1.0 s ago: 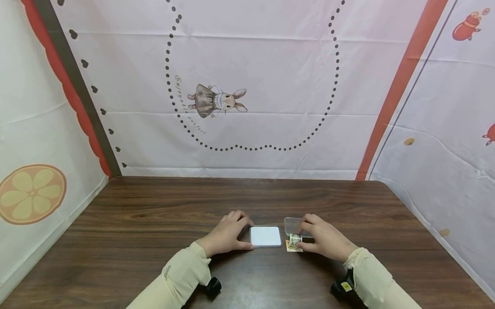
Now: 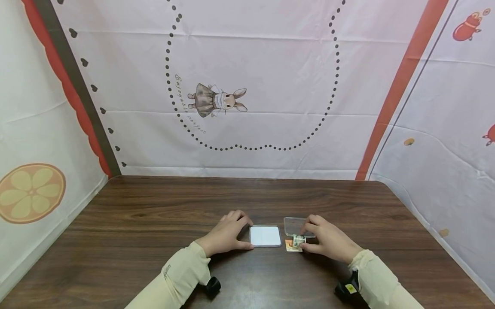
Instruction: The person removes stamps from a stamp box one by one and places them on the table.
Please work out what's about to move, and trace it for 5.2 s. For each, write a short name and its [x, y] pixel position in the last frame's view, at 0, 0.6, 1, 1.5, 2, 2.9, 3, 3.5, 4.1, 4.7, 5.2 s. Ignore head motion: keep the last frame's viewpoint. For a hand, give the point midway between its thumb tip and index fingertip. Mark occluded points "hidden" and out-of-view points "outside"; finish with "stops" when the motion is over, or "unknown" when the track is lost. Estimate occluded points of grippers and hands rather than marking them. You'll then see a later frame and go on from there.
green postage stamp: [299, 241] [301, 241] [303, 242] [305, 243] [307, 243] [309, 244] stops
right hand: [298, 243] [300, 244] [301, 244] [303, 245] [305, 246] [308, 247] stops

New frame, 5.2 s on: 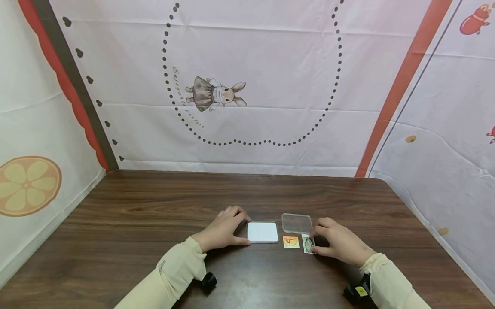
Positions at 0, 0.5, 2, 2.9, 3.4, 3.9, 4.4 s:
right hand: [309, 246] [309, 247] [308, 246] [305, 237] [304, 234] stops

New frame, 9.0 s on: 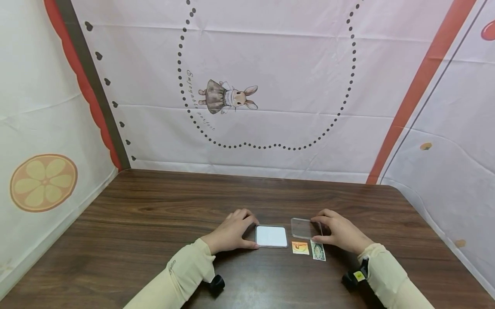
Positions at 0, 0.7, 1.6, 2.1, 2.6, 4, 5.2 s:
clear plastic box lid: [306, 228] [307, 228] [308, 228] [309, 228] [305, 229] [292, 231] [277, 234]
right hand: [308, 232] [310, 232] [311, 232] [312, 232] [309, 233] [295, 234] [280, 236]

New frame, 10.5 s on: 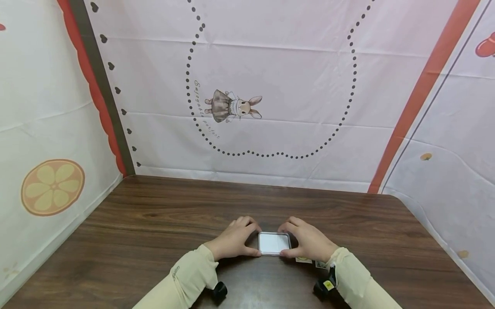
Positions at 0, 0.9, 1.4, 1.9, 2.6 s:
right hand: [275, 245] [278, 236] [282, 230] [290, 227] unknown

